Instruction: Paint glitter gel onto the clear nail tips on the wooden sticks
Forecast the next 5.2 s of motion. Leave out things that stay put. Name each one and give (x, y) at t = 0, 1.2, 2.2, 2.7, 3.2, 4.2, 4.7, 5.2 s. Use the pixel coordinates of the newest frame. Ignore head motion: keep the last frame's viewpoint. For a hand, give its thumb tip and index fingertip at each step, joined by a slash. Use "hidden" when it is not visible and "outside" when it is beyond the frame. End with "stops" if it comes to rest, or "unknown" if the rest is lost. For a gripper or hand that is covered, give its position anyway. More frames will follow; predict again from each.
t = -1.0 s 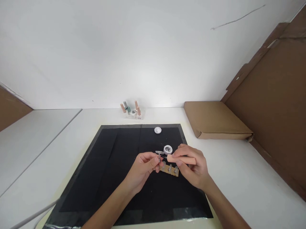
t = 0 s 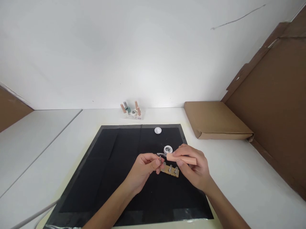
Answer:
clear nail tip on small stand: (161, 155) (161, 155) (161, 155) (160, 155) (160, 155) (157, 157) (163, 162) (163, 159)
left hand: (163, 160)/(163, 164) (163, 160)/(163, 165) (162, 159)/(163, 164) (162, 160)/(163, 164) (161, 159)/(163, 164) (164, 160)/(163, 162) (167, 166)/(161, 168) (169, 164)/(158, 168)
right hand: (176, 158)/(172, 159) (175, 158)/(171, 160) (178, 158)/(176, 164) (178, 158)/(175, 161) (180, 156)/(177, 159) (182, 156)/(179, 162) (180, 159)/(177, 163) (177, 163)/(173, 168)

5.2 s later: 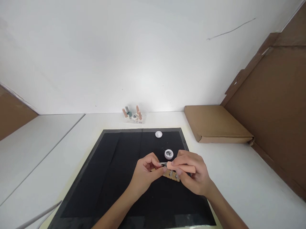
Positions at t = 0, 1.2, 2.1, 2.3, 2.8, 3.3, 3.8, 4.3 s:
peach-handled gel brush: (180, 167) (183, 168) (183, 166) (183, 167) (182, 165) (185, 166) (188, 162) (182, 165)
left hand: (169, 168)/(158, 172) (168, 168)/(158, 172) (168, 170)/(158, 173) (168, 170)/(158, 173) (168, 170)/(158, 173) (168, 169)/(158, 173) (166, 168)/(162, 170) (167, 167)/(170, 167)
right hand: (176, 167)/(172, 171) (178, 166)/(175, 172) (178, 165)/(176, 170) (178, 166)/(177, 171) (179, 163)/(176, 167) (180, 164)/(178, 170) (185, 158)/(181, 163) (179, 159)/(177, 167)

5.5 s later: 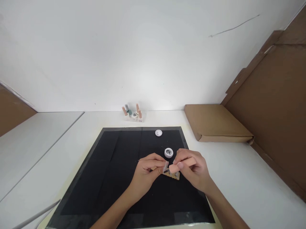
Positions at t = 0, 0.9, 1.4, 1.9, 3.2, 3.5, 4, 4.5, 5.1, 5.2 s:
peach-handled gel brush: (181, 165) (179, 166) (180, 164) (183, 158) (181, 153) (181, 153) (181, 152) (181, 152) stops
clear nail tip on small stand: (165, 167) (164, 167) (164, 170) (164, 168) (152, 152) (152, 162) (153, 166) stops
left hand: (168, 167)/(171, 167) (166, 168)/(169, 169) (167, 168)/(170, 172) (167, 168)/(170, 173) (154, 157)/(155, 156) (154, 167)/(155, 168) (153, 169)/(154, 170) (152, 171)/(154, 167) (153, 179)/(155, 172) (153, 178)/(156, 172)
right hand: (175, 161)/(176, 168) (174, 160)/(174, 168) (174, 158)/(175, 167) (179, 151)/(178, 161) (178, 146)/(178, 157) (179, 146)/(178, 158) (179, 145)/(177, 156) stops

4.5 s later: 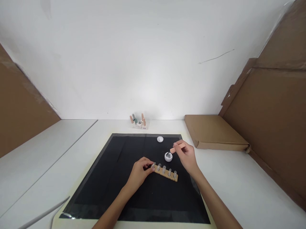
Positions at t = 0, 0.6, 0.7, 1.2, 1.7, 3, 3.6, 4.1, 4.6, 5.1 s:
peach-handled gel brush: (176, 148) (176, 148) (176, 147) (175, 148) (175, 148) (172, 148) (171, 148) (170, 149) (169, 150) (174, 144)
clear nail tip on small stand: (159, 167) (159, 167) (159, 167) (159, 166) (159, 170) (159, 146) (160, 147) (160, 147) (160, 148) (155, 147)
left hand: (154, 167)/(156, 165) (154, 175)/(157, 171) (155, 175)/(157, 170) (156, 174)/(158, 168) (156, 174)/(160, 172) (162, 149)/(163, 152) (162, 150)/(164, 153) (162, 150)/(163, 153) (163, 150)/(163, 154) (156, 149)/(156, 151)
right hand: (174, 143)/(174, 152) (174, 142)/(174, 151) (174, 142)/(174, 151) (173, 143)/(173, 152) (172, 142)/(173, 151) (171, 145)/(170, 149) (168, 142)/(170, 151) (168, 142)/(170, 151) (167, 142)/(170, 151) (173, 137)/(174, 148)

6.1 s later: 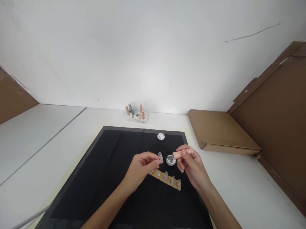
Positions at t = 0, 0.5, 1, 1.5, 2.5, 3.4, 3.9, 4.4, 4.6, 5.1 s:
peach-handled gel brush: (182, 153) (179, 157) (185, 158) (183, 160) (183, 166) (182, 160) (182, 162) (183, 166) (182, 161) (182, 162)
clear nail tip on small stand: (161, 156) (163, 162) (165, 163) (165, 163) (167, 169) (168, 172) stops
left hand: (163, 161)/(161, 162) (164, 164)/(164, 167) (166, 164)/(166, 168) (166, 165)/(167, 169) (164, 166)/(167, 171) (164, 168)/(168, 173) stops
right hand: (182, 148)/(177, 152) (176, 154)/(173, 157) (181, 155)/(180, 158) (178, 157)/(177, 160) (177, 162)/(178, 167) (177, 156)/(177, 162) (176, 158)/(176, 166) (176, 162)/(178, 170) (176, 156)/(177, 163) (176, 158)/(177, 167)

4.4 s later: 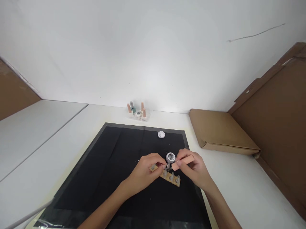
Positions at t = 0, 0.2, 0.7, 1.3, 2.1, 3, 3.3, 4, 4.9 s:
peach-handled gel brush: (182, 163) (182, 158) (182, 159) (183, 163) (182, 157) (184, 160) (185, 154) (184, 157) (183, 164)
left hand: (163, 165)/(168, 169) (163, 166)/(167, 170) (163, 166)/(167, 170) (163, 166)/(167, 170) (163, 166)/(167, 171) (164, 165)/(167, 170) (164, 165)/(167, 170) (164, 164)/(167, 169) (163, 161)/(163, 164)
right hand: (176, 159)/(177, 166) (176, 153)/(177, 160) (176, 155)/(176, 164) (177, 158)/(179, 165) (177, 152)/(178, 159) (179, 155)/(179, 160) (181, 149)/(180, 153) (181, 152)/(180, 157) (177, 160)/(178, 165)

